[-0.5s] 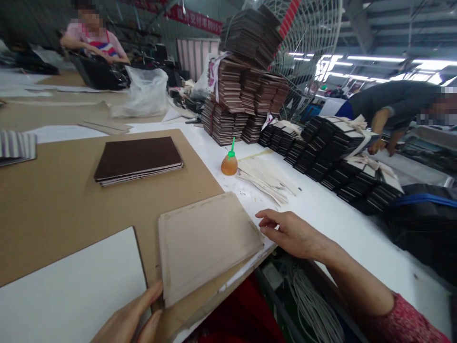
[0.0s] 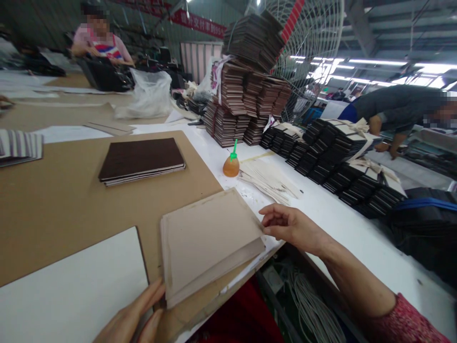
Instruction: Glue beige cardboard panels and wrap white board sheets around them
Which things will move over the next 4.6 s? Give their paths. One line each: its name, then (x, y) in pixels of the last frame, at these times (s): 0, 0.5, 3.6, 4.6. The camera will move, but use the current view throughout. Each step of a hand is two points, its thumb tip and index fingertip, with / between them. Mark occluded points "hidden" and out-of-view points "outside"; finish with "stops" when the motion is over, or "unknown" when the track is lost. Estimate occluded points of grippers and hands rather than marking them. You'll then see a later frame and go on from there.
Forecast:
beige cardboard panel: (208, 238) (204, 236) outside (25, 227)
right hand: (264, 231)/(260, 216) (266, 228)/(263, 207) (114, 244)/(125, 240) (111, 190)/(136, 197)

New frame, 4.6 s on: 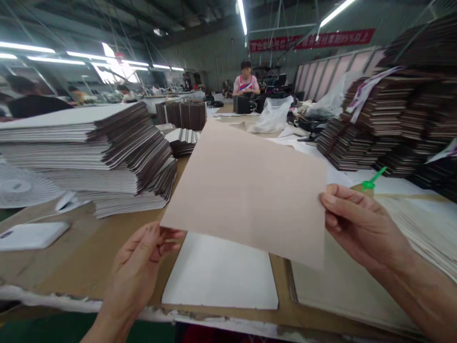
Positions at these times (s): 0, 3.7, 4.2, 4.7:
beige cardboard panel: (250, 195) (225, 227) (225, 229) (225, 243)
right hand: (318, 195)/(325, 205) (263, 235)/(263, 235) (264, 235)/(262, 235) (261, 231)/(261, 233)

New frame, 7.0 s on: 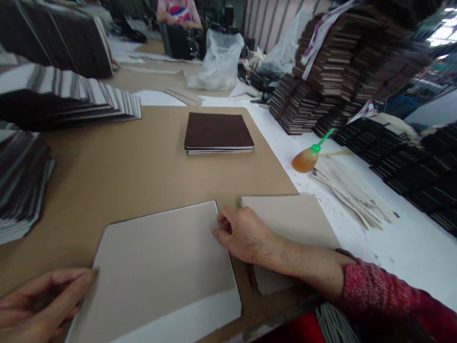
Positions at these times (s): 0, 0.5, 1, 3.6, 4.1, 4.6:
beige cardboard panel: (160, 264) (163, 255) (162, 256) (157, 271) (155, 272) (165, 261)

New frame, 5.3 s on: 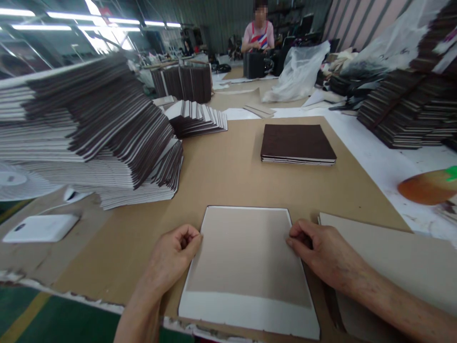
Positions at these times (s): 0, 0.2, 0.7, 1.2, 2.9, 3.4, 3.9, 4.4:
amber glue bottle with green nozzle: (427, 187) (427, 187) (427, 187) (427, 187) (427, 187) (443, 186) (356, 197) (266, 202)
right hand: (293, 238)/(294, 243) (294, 238)/(294, 243) (296, 241)/(293, 242) (297, 241)/(293, 241) outside (431, 189)/outside (365, 216)/(353, 188) (263, 209)/(264, 190)

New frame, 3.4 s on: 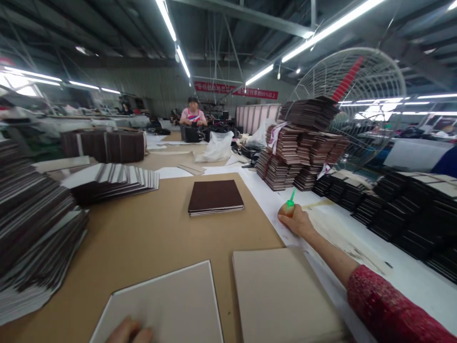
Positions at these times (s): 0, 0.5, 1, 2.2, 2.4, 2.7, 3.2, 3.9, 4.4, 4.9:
amber glue bottle with green nozzle: (287, 211) (242, 232) (177, 258) (128, 265) (124, 265) (121, 267) (114, 268) (145, 256) (185, 243) (214, 234)
right hand: (281, 214)/(291, 208) (241, 245)/(238, 226) (165, 268)/(172, 248) (118, 279)/(120, 268) (117, 276)/(117, 268) (113, 277)/(113, 268) (107, 278)/(104, 271) (140, 264)/(137, 257) (183, 255)/(183, 244) (213, 243)/(213, 237)

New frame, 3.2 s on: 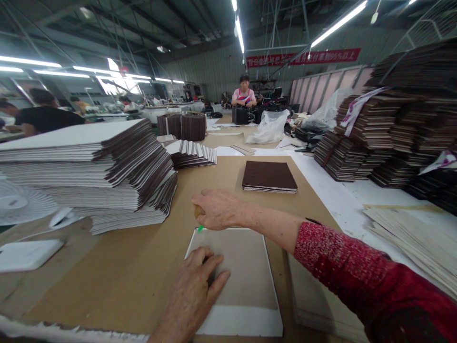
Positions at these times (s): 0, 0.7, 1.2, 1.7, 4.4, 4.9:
amber glue bottle with green nozzle: (201, 212) (218, 211) (247, 210) (272, 209) (309, 197) (309, 197)
right hand: (201, 216)/(198, 211) (219, 214)/(216, 209) (249, 217)/(247, 209) (274, 215)/(273, 210) outside outside

